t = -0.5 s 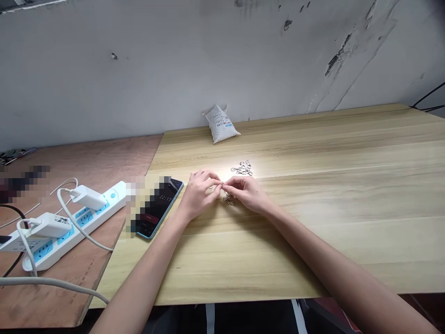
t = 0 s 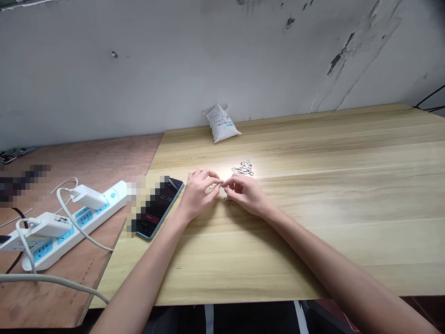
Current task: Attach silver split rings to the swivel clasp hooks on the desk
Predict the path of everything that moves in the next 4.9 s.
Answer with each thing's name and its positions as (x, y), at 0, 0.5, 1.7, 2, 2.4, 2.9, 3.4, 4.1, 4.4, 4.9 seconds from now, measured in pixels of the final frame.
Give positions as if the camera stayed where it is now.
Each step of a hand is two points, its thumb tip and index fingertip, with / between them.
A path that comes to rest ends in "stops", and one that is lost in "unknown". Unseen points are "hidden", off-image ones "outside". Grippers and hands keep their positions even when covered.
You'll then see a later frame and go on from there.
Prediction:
silver swivel clasp hook: (223, 185) (225, 183) (228, 187) (229, 187) (230, 189) (231, 184) (227, 181) (225, 183) (226, 183) (220, 193)
right hand: (225, 189)/(223, 191) (228, 185)/(227, 186) (232, 188)/(231, 189) (233, 188)/(231, 189) (235, 190)/(233, 193) (235, 183)/(234, 186) (234, 181)/(233, 184) (232, 186)/(230, 185) (230, 185)/(231, 190) (226, 193)/(222, 196)

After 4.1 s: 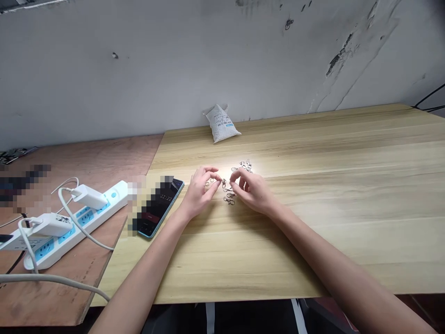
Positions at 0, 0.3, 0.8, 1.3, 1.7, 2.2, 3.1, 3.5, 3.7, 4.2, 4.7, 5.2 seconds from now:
silver swivel clasp hook: (225, 183) (225, 183) (220, 193) (223, 197) (223, 197) hidden hidden hidden hidden hidden hidden hidden
right hand: (231, 186)/(229, 185) (230, 185)/(231, 190) (226, 193)/(221, 196) (230, 196)/(225, 195) (227, 196)/(226, 197) (232, 187)/(231, 186) (240, 180)/(236, 178) (242, 181)/(238, 183) (245, 178)/(241, 179) (241, 183)/(241, 186) (240, 186)/(239, 188) (237, 186)/(237, 188)

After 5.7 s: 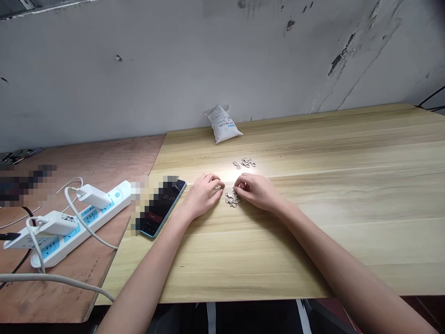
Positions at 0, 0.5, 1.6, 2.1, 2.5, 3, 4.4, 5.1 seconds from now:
right hand: (237, 188)/(238, 191) (236, 189)/(237, 192) (230, 183)/(233, 183) (230, 184)/(234, 184) (231, 183)/(234, 184) (230, 184)/(231, 191) (230, 188)/(228, 187) (228, 187)/(227, 190)

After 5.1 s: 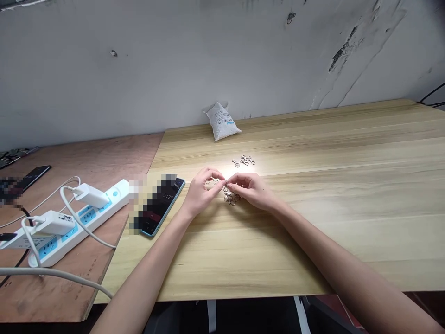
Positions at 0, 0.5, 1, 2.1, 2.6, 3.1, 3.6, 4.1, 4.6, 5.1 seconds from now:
silver swivel clasp hook: (226, 187) (228, 189) (229, 185) (222, 176) (226, 182) (227, 182) (227, 177) (225, 183) stops
silver split ring: (225, 182) (227, 183) (226, 184) (217, 174) (224, 180) (224, 180) (224, 178) hidden hidden hidden
left hand: (225, 182)/(225, 182) (226, 185)/(227, 186) (223, 186)/(225, 188) (215, 176)/(218, 176) (223, 182)/(226, 182) (222, 181)/(225, 181) (221, 180)/(223, 181) stops
right hand: (227, 186)/(226, 189) (228, 185)/(229, 190) (232, 185)/(233, 188) (226, 186)/(230, 192) (227, 181)/(226, 190) (227, 186)/(234, 193) (234, 177)/(230, 179) (229, 187)/(225, 189) (229, 190)/(226, 193) (227, 191)/(224, 194)

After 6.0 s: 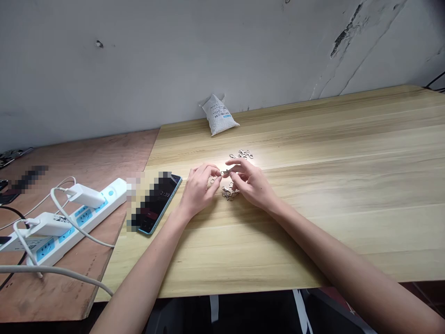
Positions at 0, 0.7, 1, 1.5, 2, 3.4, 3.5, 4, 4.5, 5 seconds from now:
silver swivel clasp hook: (232, 156) (232, 156) (232, 156) (230, 163) (229, 171) (227, 178) (227, 179) (225, 180) (224, 180) (222, 179)
silver split ring: (221, 173) (220, 174) (214, 178) (214, 178) (215, 179) (216, 178) (216, 178) (220, 181) (224, 182) (221, 178)
left hand: (219, 178)/(220, 178) (217, 176)/(217, 178) (211, 178)/(210, 180) (211, 179)/(211, 181) (211, 179)/(212, 181) (215, 180)/(214, 181) (215, 180)/(214, 182) (219, 181)/(219, 183) (224, 184)/(222, 183) (223, 180)/(220, 181)
right hand: (230, 176)/(226, 171) (229, 182)/(222, 182) (230, 184)/(225, 184) (233, 173)/(230, 173) (234, 172)/(236, 176) (230, 174)/(233, 177) (230, 174)/(233, 178) (227, 175)/(227, 177) (227, 175)/(226, 179) (225, 176)/(223, 180)

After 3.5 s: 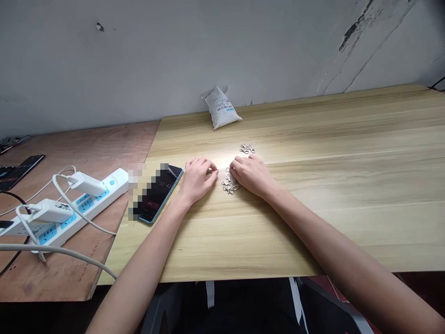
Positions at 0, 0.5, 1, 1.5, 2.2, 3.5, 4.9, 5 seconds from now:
left hand: (216, 172)/(216, 174) (220, 173)/(221, 175) (226, 176)/(224, 175) (225, 172)/(221, 173) (227, 176)/(225, 175) (223, 173)/(224, 174) (220, 173)/(221, 175) (219, 173)/(220, 174)
right hand: (232, 166)/(234, 171) (229, 168)/(229, 169) (228, 168)/(227, 171) (227, 169)/(225, 172) (226, 172)/(229, 183) (226, 174)/(226, 178) stops

